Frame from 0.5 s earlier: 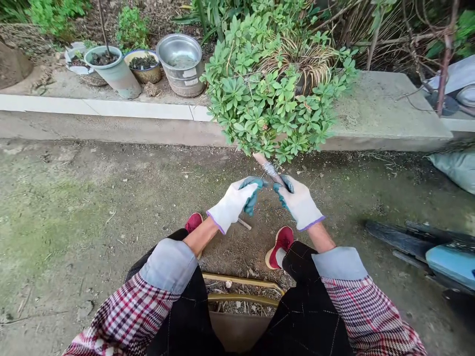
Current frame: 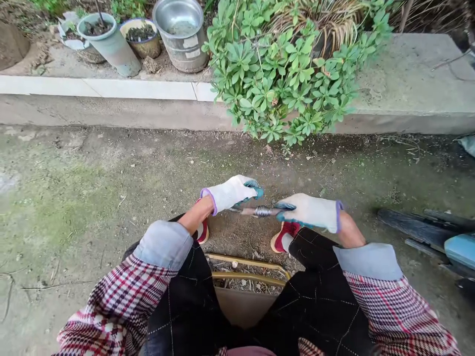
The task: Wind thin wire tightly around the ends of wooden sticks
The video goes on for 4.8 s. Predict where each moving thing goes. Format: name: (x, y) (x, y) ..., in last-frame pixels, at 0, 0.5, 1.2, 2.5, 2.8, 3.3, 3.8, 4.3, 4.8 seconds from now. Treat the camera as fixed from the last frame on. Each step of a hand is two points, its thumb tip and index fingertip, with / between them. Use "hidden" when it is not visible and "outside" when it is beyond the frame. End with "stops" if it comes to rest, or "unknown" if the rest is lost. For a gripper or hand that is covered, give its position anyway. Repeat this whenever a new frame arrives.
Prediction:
wire-wrapped wooden stick with a jagged tip: (272, 212) (278, 210) (275, 207) (291, 174) (272, 213) (282, 185) (280, 176) (277, 195) (276, 198)
right hand: (280, 214)/(285, 215) (281, 217)/(281, 216) (279, 215)/(281, 213) (287, 184)/(284, 184) (278, 216)/(282, 217) (279, 197)/(281, 197) (280, 181)/(282, 180) (282, 202)/(285, 202) (275, 206)/(279, 205)

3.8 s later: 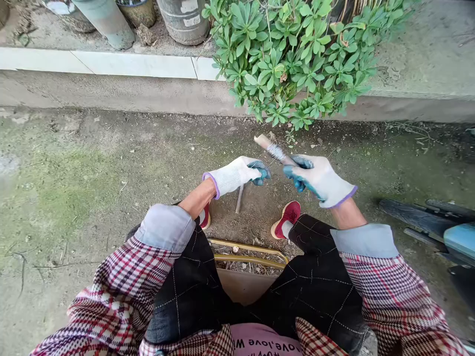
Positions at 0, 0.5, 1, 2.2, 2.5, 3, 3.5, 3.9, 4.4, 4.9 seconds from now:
wire-wrapped wooden stick with a jagged tip: (286, 161) (281, 181) (281, 183) (272, 165) (279, 161) (273, 198) (288, 185) (282, 169) (277, 200) (285, 167)
left hand: (262, 178)/(266, 179) (258, 182)/(259, 186) (261, 176)/(264, 177) (265, 161)/(263, 161) (267, 161)/(269, 163) (255, 187)/(255, 188) (267, 178)/(261, 176) (259, 179)/(259, 181) (259, 180)/(259, 181) (269, 175)/(267, 176)
right hand: (285, 166)/(287, 166) (285, 188)/(288, 189) (280, 191)/(283, 191) (268, 176)/(269, 175) (276, 168)/(275, 166) (275, 201)/(281, 202) (282, 190)/(285, 194) (279, 177)/(284, 180) (276, 209)/(283, 208) (279, 168)/(286, 173)

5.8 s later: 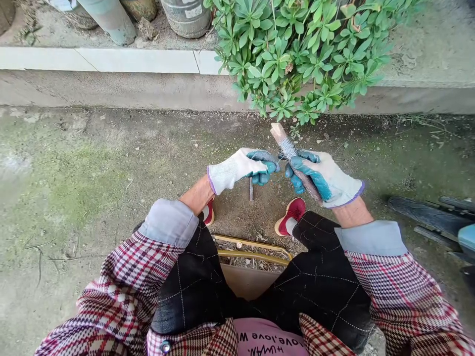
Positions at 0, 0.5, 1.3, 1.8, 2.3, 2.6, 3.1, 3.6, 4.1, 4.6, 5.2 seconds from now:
wire-wrapped wooden stick with a jagged tip: (295, 161) (295, 160) (283, 178) (283, 191) (277, 187) (292, 164) (286, 168) (277, 190) (294, 166) (289, 189) (289, 165)
left hand: (284, 170)/(275, 171) (287, 167)/(272, 166) (260, 180)/(261, 182) (264, 180)/(265, 181) (261, 184)/(261, 186) (268, 177)/(268, 178) (263, 183)/(267, 183) (258, 184)/(259, 186) (267, 183)/(269, 181) (264, 177)/(263, 177) (279, 174)/(273, 174)
right hand: (288, 162)/(292, 166) (288, 156)/(285, 160) (283, 184)/(287, 186) (279, 198)/(284, 197) (277, 193)/(283, 192) (284, 170)/(288, 173) (283, 177)/(289, 179) (280, 196)/(285, 197) (285, 167)/(291, 168) (284, 196)/(288, 195) (278, 164)/(287, 169)

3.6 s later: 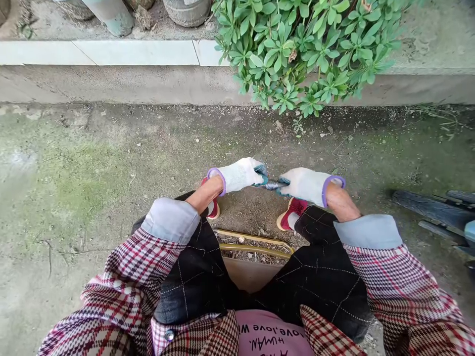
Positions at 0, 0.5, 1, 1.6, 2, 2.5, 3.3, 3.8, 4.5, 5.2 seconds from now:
wire-wrapped wooden stick with a jagged tip: (279, 185) (297, 160) (292, 184) (292, 158) (305, 153) (301, 156) (312, 209) (331, 240) (226, 287) (229, 305)
thin metal wire strand: hidden hidden hidden (280, 158) (282, 154) (283, 163) (245, 208) (222, 209) (182, 212) (355, 294)
left hand: (260, 179)/(261, 181) (269, 177)/(272, 175) (267, 171)/(266, 172) (282, 168)/(275, 169) (280, 168)/(273, 169) (283, 185)/(277, 181) (171, 182)/(173, 165) (42, 280)/(56, 252) (245, 288)/(239, 252) (256, 307)/(247, 289)
right hand: (282, 190)/(288, 192) (288, 160)/(293, 162) (286, 191)/(290, 189) (281, 157)/(290, 163) (294, 150)/(295, 155) (290, 153)/(298, 159) (310, 204)/(291, 194) (330, 233)/(314, 215) (255, 281)/(255, 261) (272, 287)/(274, 280)

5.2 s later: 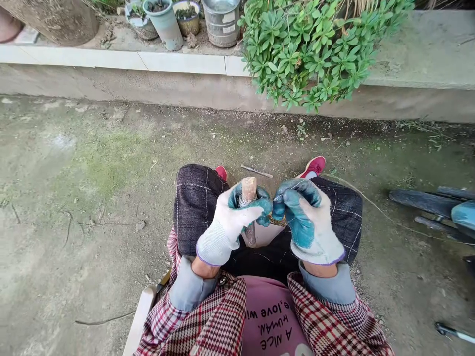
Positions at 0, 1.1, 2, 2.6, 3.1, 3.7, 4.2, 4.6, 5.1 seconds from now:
wire-wrapped wooden stick with a jagged tip: (249, 211) (242, 210) (239, 212) (250, 221) (238, 221) (246, 232) (235, 231) (242, 196) (253, 197)
thin metal wire strand: (338, 179) (273, 185) (299, 169) (278, 188) (302, 173) (332, 154) hidden hidden hidden
left hand: (270, 208)/(262, 203) (267, 214)/(259, 210) (267, 214)/(259, 209) (271, 220)/(266, 214) (253, 210)/(245, 209) (259, 214)/(246, 221) (247, 205)/(231, 218) (253, 174)/(236, 184) (262, 182)/(253, 192)
right hand: (282, 192)/(283, 193) (279, 216)/(274, 208) (291, 198)/(288, 197) (278, 212)/(271, 209) (279, 204)/(273, 177) (344, 151)/(302, 167) (344, 140)/(337, 151) (366, 145)/(369, 145) (337, 159)/(338, 160)

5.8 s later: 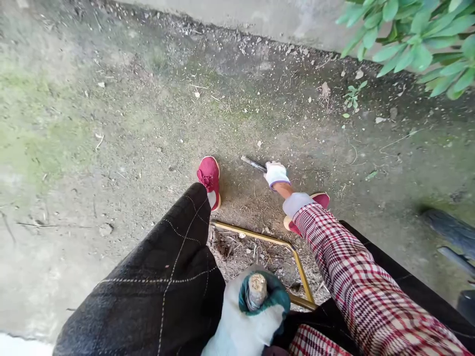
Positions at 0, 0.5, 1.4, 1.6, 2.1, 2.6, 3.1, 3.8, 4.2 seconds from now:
wire-wrapped wooden stick with a jagged tip: (256, 295) (203, 291) outside outside outside outside outside outside outside
straight wire-wrapped wooden stick: (260, 167) (267, 196) hidden hidden hidden hidden hidden hidden hidden
left hand: (283, 304)/(276, 302) (246, 287)/(239, 269) outside outside unknown
right hand: (265, 175)/(266, 169) (254, 191)/(261, 187) unknown

